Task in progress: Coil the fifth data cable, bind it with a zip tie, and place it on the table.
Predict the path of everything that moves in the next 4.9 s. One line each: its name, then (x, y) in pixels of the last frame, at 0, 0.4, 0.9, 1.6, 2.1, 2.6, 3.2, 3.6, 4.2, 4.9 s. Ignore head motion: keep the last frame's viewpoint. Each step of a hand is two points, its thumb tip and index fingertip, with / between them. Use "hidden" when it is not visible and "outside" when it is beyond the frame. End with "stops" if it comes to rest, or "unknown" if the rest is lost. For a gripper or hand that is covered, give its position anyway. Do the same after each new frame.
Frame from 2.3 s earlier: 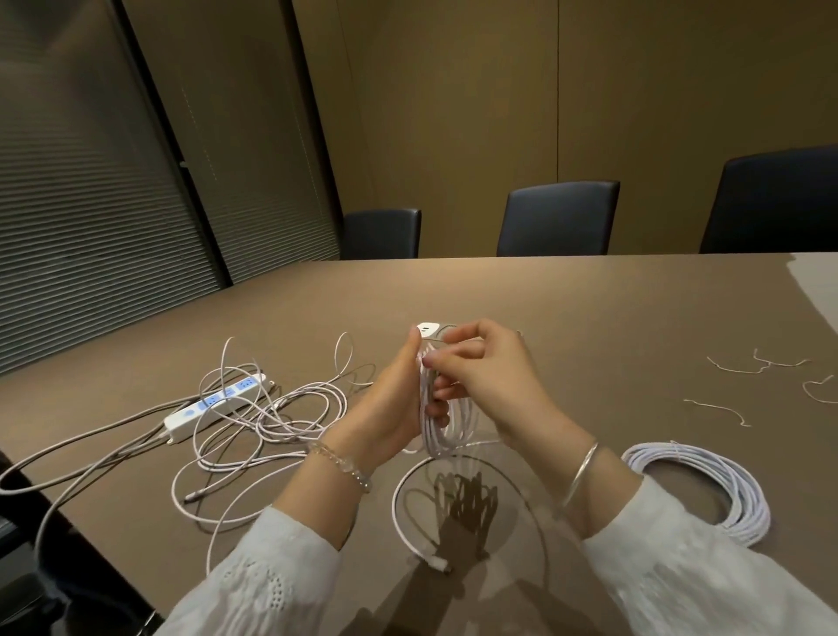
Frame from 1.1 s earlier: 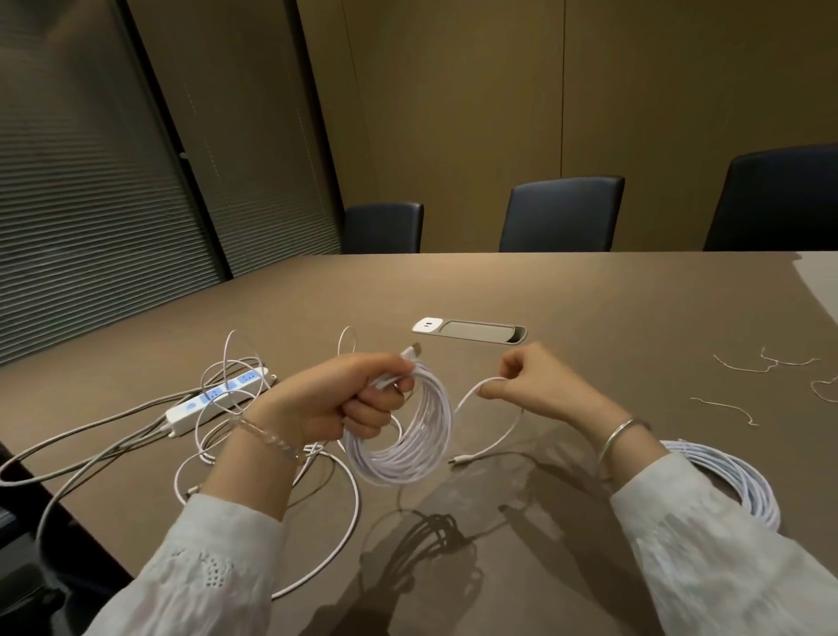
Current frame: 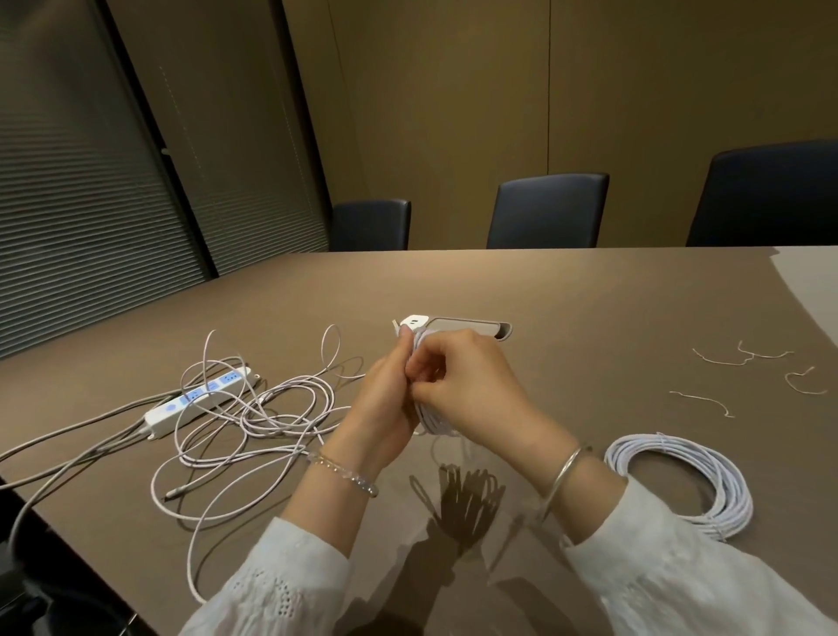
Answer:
white data cable: (429, 387) (459, 439) (554, 397) (633, 380) (627, 382) (671, 378) (675, 361) (689, 349) (681, 345) (649, 369)
white twist tie: (703, 400) (703, 400) (703, 400) (690, 397) (685, 356) (675, 353) (667, 361) hidden hidden hidden
left hand: (410, 324)/(440, 362) (444, 303)/(451, 389) (553, 348)/(534, 374) (607, 324)/(612, 352) (595, 330)/(608, 359) (652, 321)/(675, 367) (652, 303)/(675, 348) (664, 298)/(665, 344) (685, 297)/(660, 335) (647, 299)/(629, 338)
right hand: (416, 384)/(402, 374) (461, 400)/(453, 382) (571, 360)/(588, 384) (708, 395)/(716, 396) (701, 359)/(701, 370) (683, 357)/(683, 354) (687, 371)/(670, 372) (672, 338)/(674, 354) (683, 336)/(725, 339) (642, 354)/(639, 341)

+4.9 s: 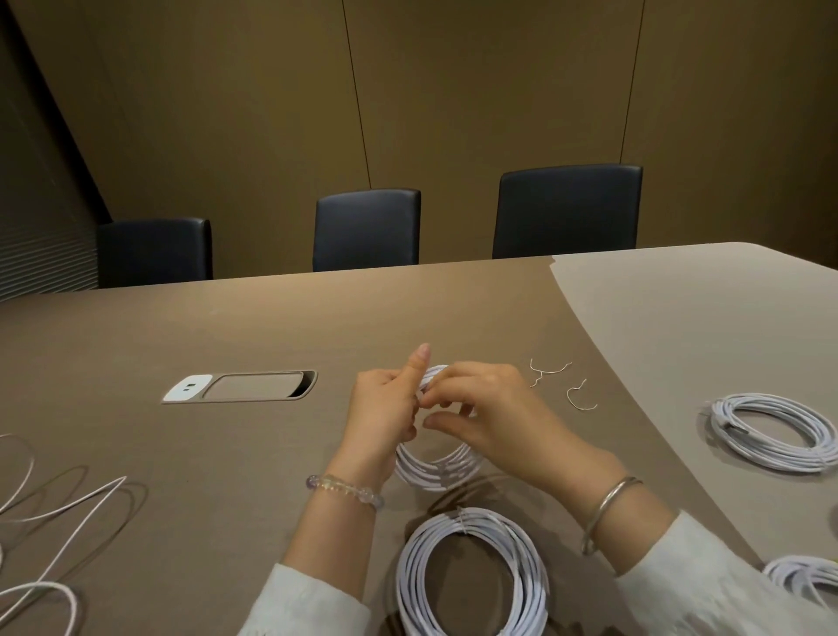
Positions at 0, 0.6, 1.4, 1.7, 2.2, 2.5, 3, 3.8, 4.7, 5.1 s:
white data cable: (437, 433) (483, 460) (466, 479) (465, 477) (443, 515) (445, 523) (444, 475) (465, 386) (476, 377) (457, 367)
white twist tie: hidden (457, 394) (465, 388) (454, 385) hidden hidden hidden (473, 352) hidden hidden
left hand: (427, 346)/(412, 398) (465, 337)/(493, 413) (477, 409)/(480, 436) (472, 403)/(463, 432) (461, 429)/(476, 463) (469, 457)/(475, 486) (473, 428)/(449, 450) (471, 351)/(462, 377) (483, 375)/(458, 343) (427, 365)/(439, 359)
right hand: (424, 420)/(420, 404) (455, 389)/(450, 387) (470, 392)/(461, 389) (463, 389)/(460, 388) (434, 415)/(434, 421) (447, 430)/(444, 435) (463, 401)/(450, 411) (467, 344)/(475, 342) (498, 313)/(483, 331) (483, 332)/(481, 330)

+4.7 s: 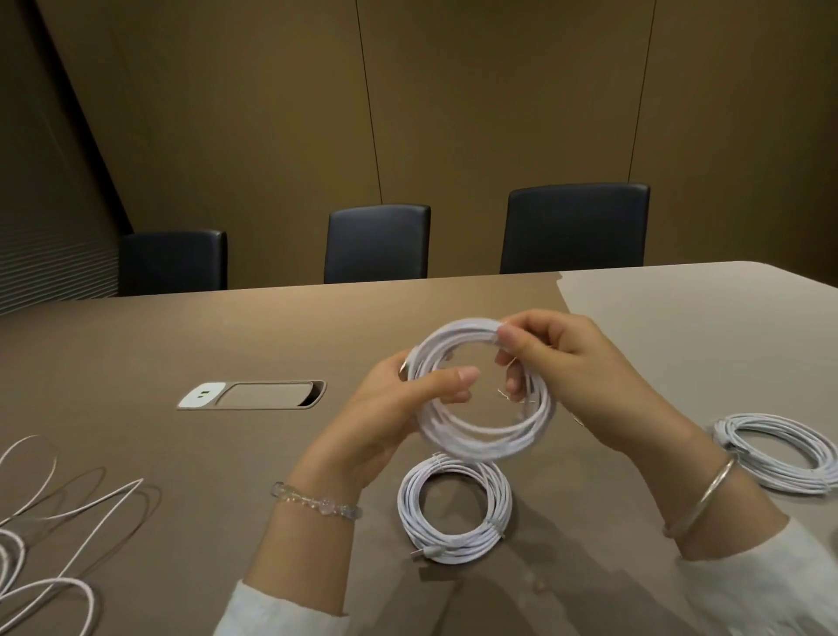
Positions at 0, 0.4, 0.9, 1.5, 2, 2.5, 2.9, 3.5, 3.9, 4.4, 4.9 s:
white data cable: (479, 389) (461, 379) (462, 423) (467, 439) (464, 416) (465, 410) (470, 427) (474, 420) (478, 425) (467, 448) (464, 445)
white twist tie: hidden hidden hidden (510, 480) (496, 445) hidden hidden hidden hidden (506, 491) (477, 506)
white twist tie: (578, 405) (578, 405) (578, 405) (578, 404) (526, 378) (457, 396) (454, 355) (451, 358) (445, 355) (461, 366) (464, 372)
left hand: (486, 388)/(462, 357) (433, 377)/(444, 372) (451, 403)/(446, 411) (434, 388)/(456, 414) (434, 374)/(454, 397) (439, 360)/(438, 377) (454, 367)/(466, 386) (445, 362)/(461, 374) (451, 362)/(456, 379) (453, 374)/(468, 394) (465, 396)/(470, 394)
right hand: (501, 329)/(487, 346) (487, 347)/(485, 345) (458, 362)/(468, 386) (574, 419)/(578, 414) (536, 381)/(540, 395) (468, 403)/(466, 406) (465, 384)/(471, 392) (469, 395)/(478, 376) (468, 398)/(476, 388) (458, 383)/(458, 380) (471, 377)/(466, 355)

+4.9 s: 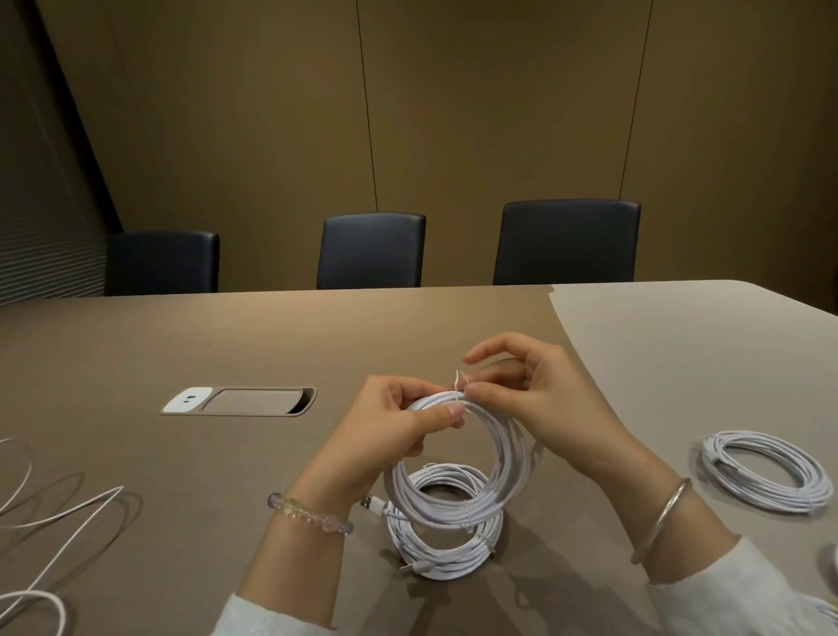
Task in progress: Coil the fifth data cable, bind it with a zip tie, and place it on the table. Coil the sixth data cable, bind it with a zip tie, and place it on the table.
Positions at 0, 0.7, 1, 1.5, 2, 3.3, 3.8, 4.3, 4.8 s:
white data cable: (458, 460) (421, 561) (435, 489) (460, 435) (445, 460) (469, 584) stops
white data cable: (47, 544) (47, 544) (47, 544) (47, 544) (47, 544) (47, 544) outside outside (44, 592)
white twist tie: (469, 522) (460, 499) (456, 490) (450, 474) (456, 536) hidden hidden hidden hidden
white twist tie: (458, 384) (429, 463) (445, 414) (477, 382) (437, 396) hidden hidden hidden hidden
left hand: (458, 408)/(463, 407) (441, 488)/(437, 497) (458, 441)/(456, 441) (475, 391)/(478, 382) (429, 410)/(419, 370) outside outside outside outside
right hand: (465, 390)/(461, 367) (436, 460)/(437, 458) (448, 414)/(448, 419) (474, 358)/(483, 362) (439, 390)/(430, 373) outside outside outside (196, 559)/(178, 556)

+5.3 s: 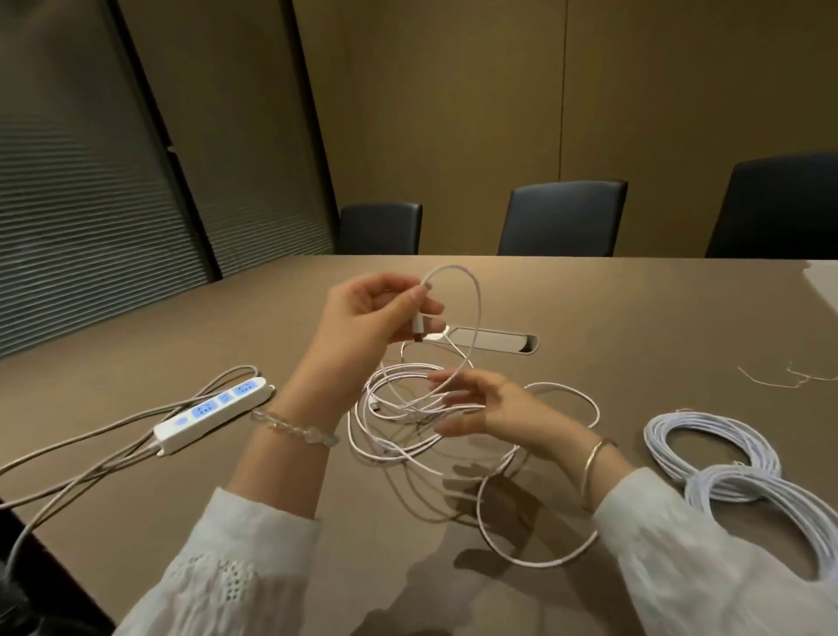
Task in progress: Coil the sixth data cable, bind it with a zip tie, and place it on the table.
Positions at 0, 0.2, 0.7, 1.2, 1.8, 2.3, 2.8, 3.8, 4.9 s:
white data cable: (439, 413) (440, 410) (424, 412) (445, 436) (457, 434) (431, 416) (454, 434) (452, 440) (438, 429)
left hand: (420, 292)/(427, 290) (401, 264)/(413, 260) (351, 272)/(369, 271) (379, 333)/(379, 340) (417, 321)/(423, 358) (277, 244)/(293, 274) (378, 305)/(388, 342) (382, 320)/(407, 331) (285, 271)/(289, 302)
right hand: (436, 429)/(428, 383) (444, 412)/(419, 376) (398, 411)/(398, 412) (404, 333)/(404, 337) (432, 343)/(420, 329) (452, 393)/(441, 395) (428, 337)/(427, 332) (431, 325)/(421, 346) (452, 389)/(445, 392)

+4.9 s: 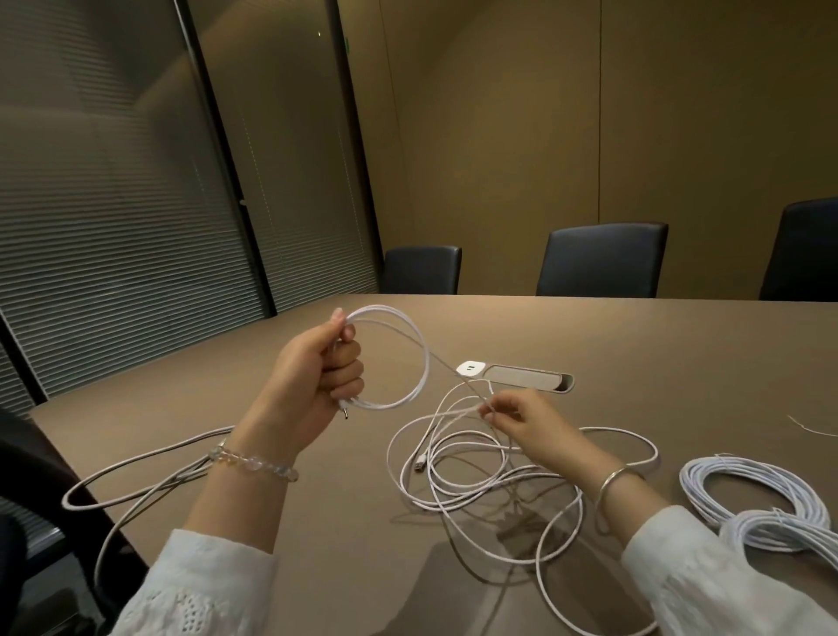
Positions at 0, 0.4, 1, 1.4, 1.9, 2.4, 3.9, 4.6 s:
white data cable: (469, 456) (474, 453) (476, 468) (482, 467) (479, 463) (493, 470) (500, 453) (501, 467)
left hand: (344, 313)/(347, 339) (351, 324)/(356, 349) (333, 296)/(346, 329) (318, 284)/(327, 312) (349, 350)/(354, 377) (438, 427)/(445, 452) (433, 363)/(433, 354) (447, 313)/(421, 360)
right hand: (484, 422)/(477, 424) (481, 323)/(480, 323) (445, 407)/(442, 392) (510, 399)/(482, 384) (523, 403)/(502, 406) (511, 414)/(520, 405) (541, 332)/(541, 335) (509, 355)/(478, 360)

